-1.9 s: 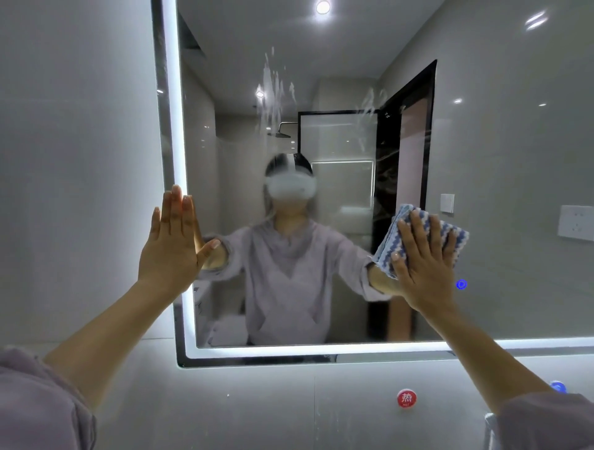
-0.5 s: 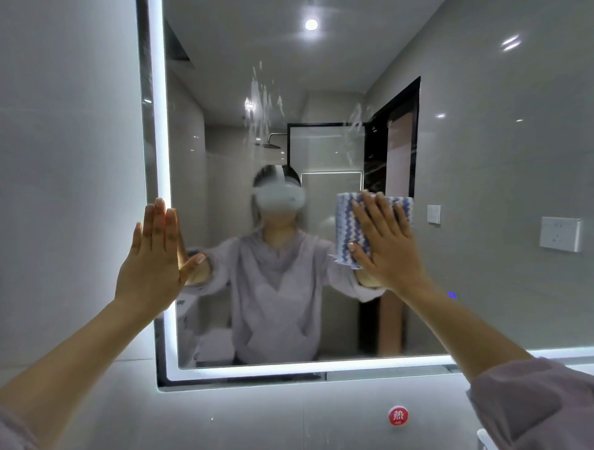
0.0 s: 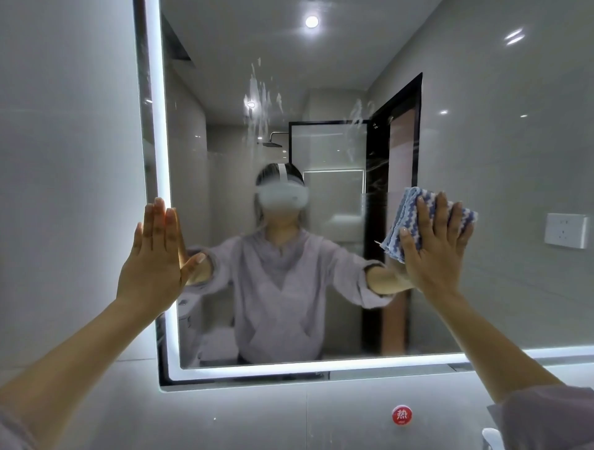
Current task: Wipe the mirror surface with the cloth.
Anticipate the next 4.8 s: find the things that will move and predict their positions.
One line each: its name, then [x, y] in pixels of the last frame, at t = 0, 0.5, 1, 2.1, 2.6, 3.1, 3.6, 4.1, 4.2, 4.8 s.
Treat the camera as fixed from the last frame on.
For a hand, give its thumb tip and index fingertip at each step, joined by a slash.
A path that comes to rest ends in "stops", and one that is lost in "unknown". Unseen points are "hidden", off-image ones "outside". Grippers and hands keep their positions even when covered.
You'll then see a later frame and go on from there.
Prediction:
blue and white zigzag cloth: [430, 227] [343, 215] [267, 220] [435, 209] [344, 203] [252, 219] [323, 190] [418, 176] [418, 176] [334, 174]
right hand: [405, 226]/[424, 198] [311, 216]/[333, 180] [238, 229]/[246, 190] [412, 208]/[433, 177] [311, 203]/[339, 166] [222, 233]/[227, 190] [294, 201]/[304, 160] [391, 177]/[412, 143] [390, 176]/[411, 143] [297, 178]/[317, 137]

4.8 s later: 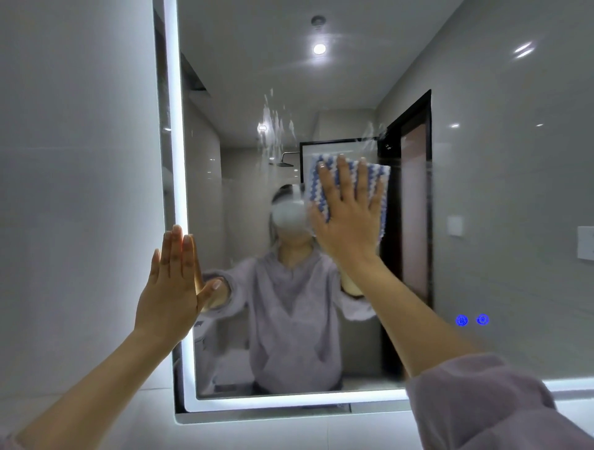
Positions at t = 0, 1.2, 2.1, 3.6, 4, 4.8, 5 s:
blue and white zigzag cloth: [348, 196] [371, 172] [396, 153] [372, 129] [364, 132] [246, 199] [259, 187]
right hand: [311, 201]/[329, 160] [346, 186]/[351, 145] [364, 156]/[384, 118] [342, 132]/[365, 91] [334, 133]/[362, 98] [218, 219]/[219, 173] [235, 206]/[236, 162]

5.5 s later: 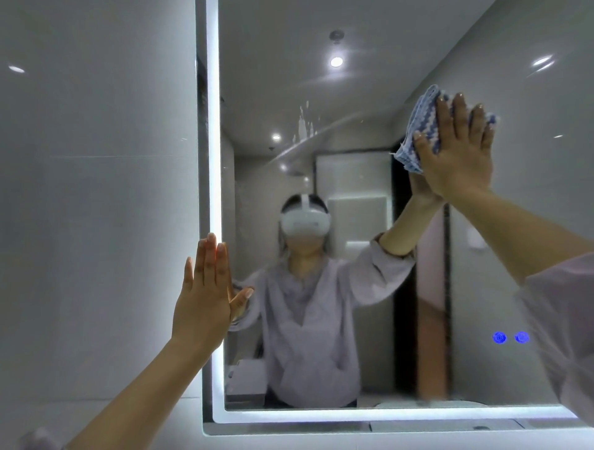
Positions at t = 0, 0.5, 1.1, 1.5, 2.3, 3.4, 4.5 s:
blue and white zigzag cloth: [445, 133] [436, 132] [319, 140] [249, 179] [377, 119] [247, 162] [360, 142]
right hand: [419, 136]/[445, 101] [402, 130]/[435, 99] [280, 152]/[297, 106] [211, 198]/[219, 150] [350, 123]/[361, 84] [222, 170]/[214, 137] [336, 139]/[345, 105]

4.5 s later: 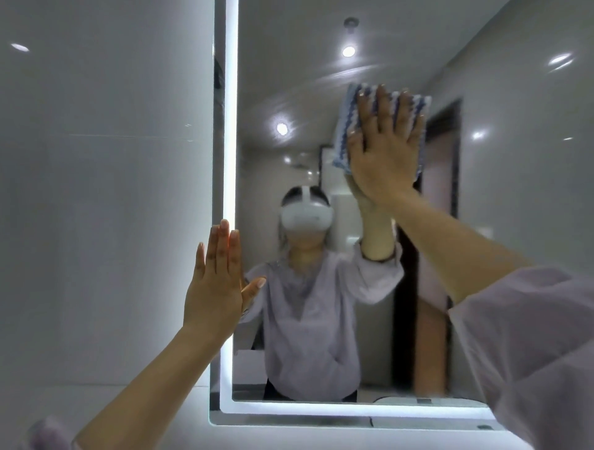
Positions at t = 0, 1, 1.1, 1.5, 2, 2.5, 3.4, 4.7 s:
blue and white zigzag cloth: [382, 130] [313, 214] [332, 206] [385, 187] [307, 235] [307, 249] [485, 181] [480, 95]
right hand: [358, 127]/[369, 90] [286, 231]/[287, 189] [306, 221]/[308, 181] [353, 188]/[372, 150] [276, 241]/[288, 203] [283, 261]/[286, 222] [462, 175]/[503, 152] [447, 96]/[465, 56]

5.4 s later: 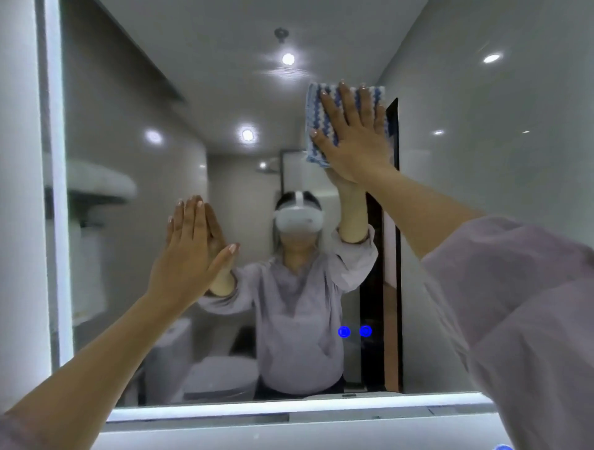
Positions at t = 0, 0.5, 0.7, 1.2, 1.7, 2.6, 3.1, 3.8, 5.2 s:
blue and white zigzag cloth: [346, 125] [345, 126] [349, 134] [360, 216] [374, 165] [380, 130] [283, 140] [410, 106] [380, 127]
left hand: [236, 244]/[196, 201] [262, 231]/[221, 177] stops
right hand: [315, 131]/[329, 90] [313, 133]/[325, 90] [315, 145]/[327, 101] [327, 226]/[340, 184] [344, 172]/[357, 132] [344, 130]/[368, 90] [251, 152]/[253, 111] [380, 102]/[400, 67] [351, 135]/[366, 94]

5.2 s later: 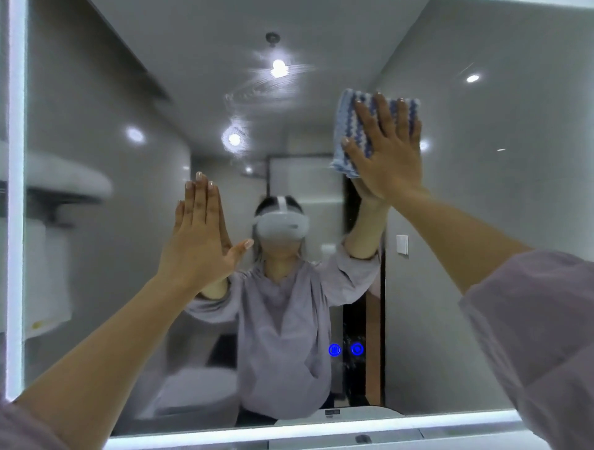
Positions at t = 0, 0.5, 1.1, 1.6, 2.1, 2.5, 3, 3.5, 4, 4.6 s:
blue and white zigzag cloth: [377, 135] [393, 162] [312, 270] [388, 242] [421, 244] [335, 278] [302, 293] [401, 292] [398, 293] [266, 325]
right hand: [347, 141]/[363, 101] [365, 165]/[386, 131] [281, 282]/[291, 240] [359, 254]/[367, 215] [386, 250]/[411, 213] [300, 283]/[320, 240] [284, 306]/[281, 270] [379, 299]/[382, 263] [370, 289]/[391, 260] [238, 337]/[241, 297]

